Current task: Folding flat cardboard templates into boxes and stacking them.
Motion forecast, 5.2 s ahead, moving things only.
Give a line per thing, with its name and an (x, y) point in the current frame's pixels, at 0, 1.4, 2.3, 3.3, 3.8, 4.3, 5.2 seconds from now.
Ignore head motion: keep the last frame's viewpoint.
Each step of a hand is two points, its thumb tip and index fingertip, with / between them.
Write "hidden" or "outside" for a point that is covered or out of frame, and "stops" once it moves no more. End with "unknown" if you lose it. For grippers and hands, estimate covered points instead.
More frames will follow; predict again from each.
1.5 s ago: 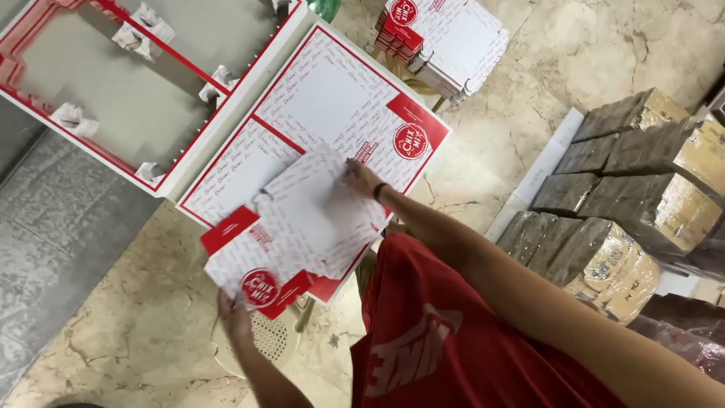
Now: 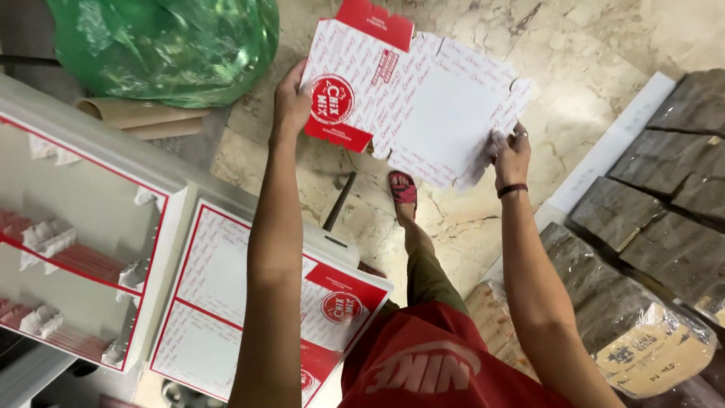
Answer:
red and white die-cut box blanks: (413, 104) (407, 94) (407, 94) (407, 94) (403, 97) (402, 96) (408, 83)
left hand: (305, 82)/(309, 59) (320, 91)/(280, 76) (273, 399)/(261, 399) (422, 251)/(404, 230) (417, 136)/(388, 153) (355, 125)/(341, 138) (433, 319)/(429, 301)
right hand: (497, 131)/(507, 120) (487, 126)/(515, 121) (373, 273)/(381, 261) (454, 113)/(476, 88) (469, 50)/(448, 60) (377, 30)/(396, 15) (426, 201)/(420, 187)

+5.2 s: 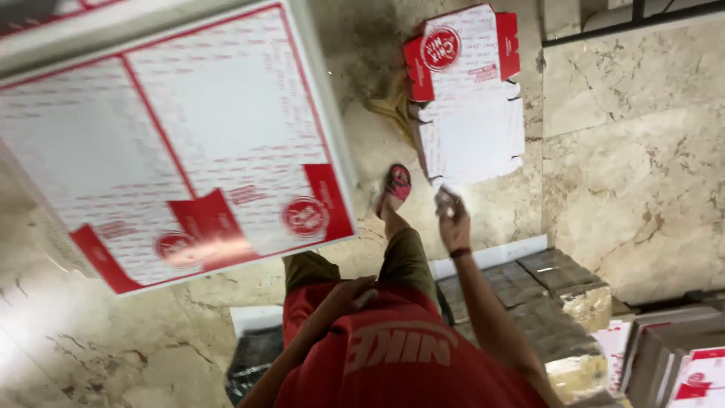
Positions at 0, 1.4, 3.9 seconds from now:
left hand: (374, 289)/(377, 273) (124, 273)/(82, 255) unknown
right hand: (442, 199)/(444, 185) (329, 240)/(362, 233) (511, 154)/(488, 155)

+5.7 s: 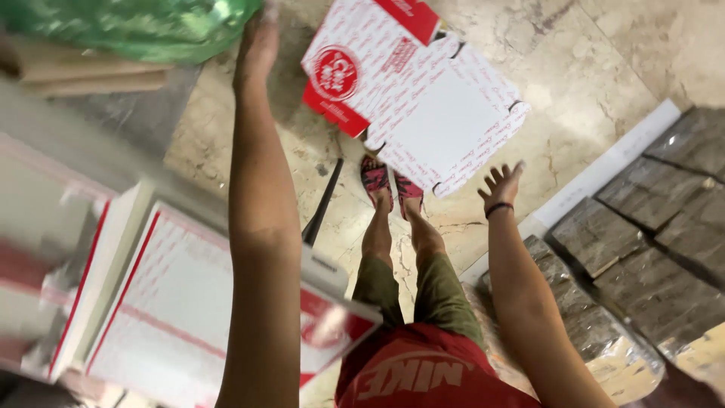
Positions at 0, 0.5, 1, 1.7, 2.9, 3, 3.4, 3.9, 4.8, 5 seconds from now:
large red and white printed cardboard sheets: (210, 334) (210, 334) (210, 334) (210, 335) (206, 349) (209, 335) (238, 319) (220, 349) (223, 350) (232, 333)
left hand: (269, 2)/(273, 10) (240, 369)/(214, 373) (250, 403)/(233, 401) outside outside outside outside (286, 314)/(271, 274) (285, 305)/(242, 263) (285, 293)/(247, 263)
right hand: (523, 163)/(502, 164) (397, 281)/(402, 274) (371, 273)/(381, 263) (305, 360)/(348, 314) (301, 403)/(318, 361) (309, 385)/(332, 341) (338, 337)/(369, 317) (300, 382)/(336, 391) (264, 326)/(278, 346) (313, 335)/(345, 314)

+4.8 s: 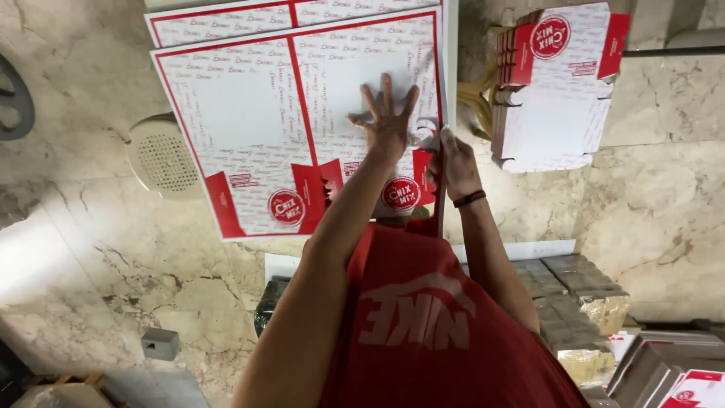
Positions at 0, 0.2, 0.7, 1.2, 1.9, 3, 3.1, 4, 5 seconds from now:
large red and white printed cardboard sheets: (312, 130) (306, 129) (311, 127) (299, 137) (314, 141) (311, 142) (315, 139) (276, 160) (302, 136)
left hand: (395, 141)/(417, 85) (397, 135)/(412, 89) (354, 161)/(372, 134) (335, 174)/(351, 133) (297, 198)/(301, 156) (310, 181)/(319, 144) (287, 174)/(311, 149) (218, 185)/(195, 162) (202, 174)/(224, 186)
right hand: (446, 130)/(429, 152) (414, 173)/(421, 183) (357, 215)/(352, 208) (320, 210)/(331, 201) (292, 216)/(307, 213) (316, 218)/(319, 215) (317, 215)/(320, 222) (193, 253)/(203, 246) (212, 178)/(230, 188)

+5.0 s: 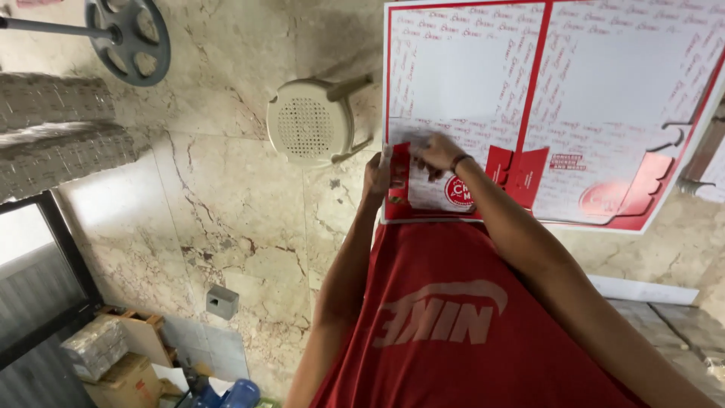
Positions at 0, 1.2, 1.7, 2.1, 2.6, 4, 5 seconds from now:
large red and white printed cardboard sheets: (527, 113) (511, 100) (516, 121) (523, 118) (524, 123) (528, 95) (529, 97)
left hand: (387, 139)/(398, 155) (389, 115)/(393, 136) (393, 124)/(405, 133) (399, 154)/(397, 149) (389, 189)/(391, 186) (476, 122)/(486, 65) (502, 133)/(491, 125)
right hand: (405, 145)/(415, 158) (386, 135)/(407, 148) (418, 121)/(430, 121) (472, 142)/(485, 144) (496, 177)/(524, 180) (525, 134)/(505, 156) (511, 149)/(503, 167)

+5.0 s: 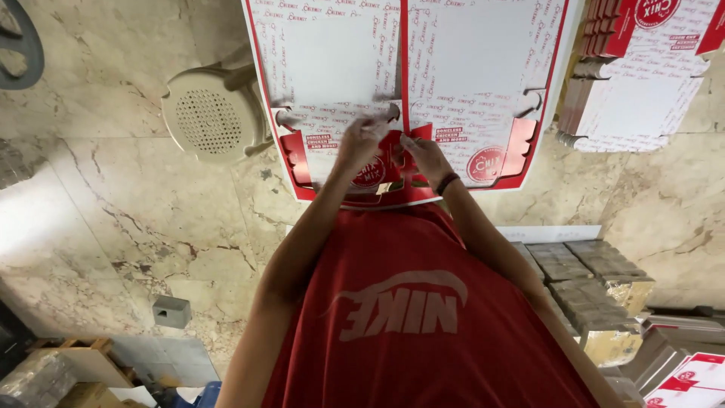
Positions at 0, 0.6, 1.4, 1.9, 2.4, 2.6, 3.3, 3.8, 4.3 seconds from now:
large red and white printed cardboard sheets: (406, 85) (404, 84) (407, 88) (409, 79) (409, 84) (407, 85) (403, 87) (398, 108) (405, 88)
left hand: (384, 123)/(377, 115) (419, 127)/(418, 130) (421, 117)/(424, 137) (425, 93)/(422, 101) (421, 106)/(427, 124) (423, 105)/(424, 116) (420, 122)/(420, 126) (422, 114)/(422, 123) (399, 161)/(400, 159)
right hand: (398, 137)/(397, 154) (419, 116)/(432, 133) (436, 140)/(437, 137) (420, 99)/(434, 114) (419, 100)/(437, 115) (416, 103)/(433, 119) (413, 107)/(430, 112) (428, 125)/(432, 111) (426, 84)/(435, 111)

